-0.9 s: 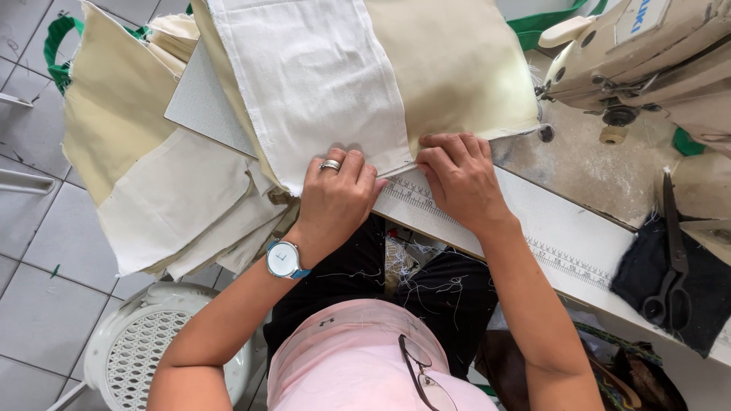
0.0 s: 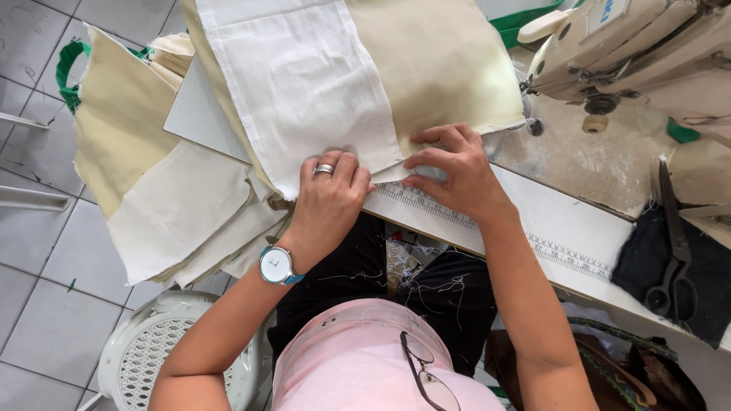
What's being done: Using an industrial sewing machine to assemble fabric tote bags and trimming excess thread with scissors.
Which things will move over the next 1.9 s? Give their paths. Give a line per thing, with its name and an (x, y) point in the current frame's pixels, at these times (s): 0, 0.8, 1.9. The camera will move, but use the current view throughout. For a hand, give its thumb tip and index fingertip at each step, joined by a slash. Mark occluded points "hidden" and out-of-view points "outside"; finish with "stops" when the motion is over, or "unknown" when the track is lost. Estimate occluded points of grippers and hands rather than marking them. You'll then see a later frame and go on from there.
left hand: (376, 183)/(358, 179) (367, 176)/(347, 178) (377, 165)/(368, 164)
right hand: (401, 180)/(407, 166) (413, 160)/(411, 159) (407, 154)/(409, 149)

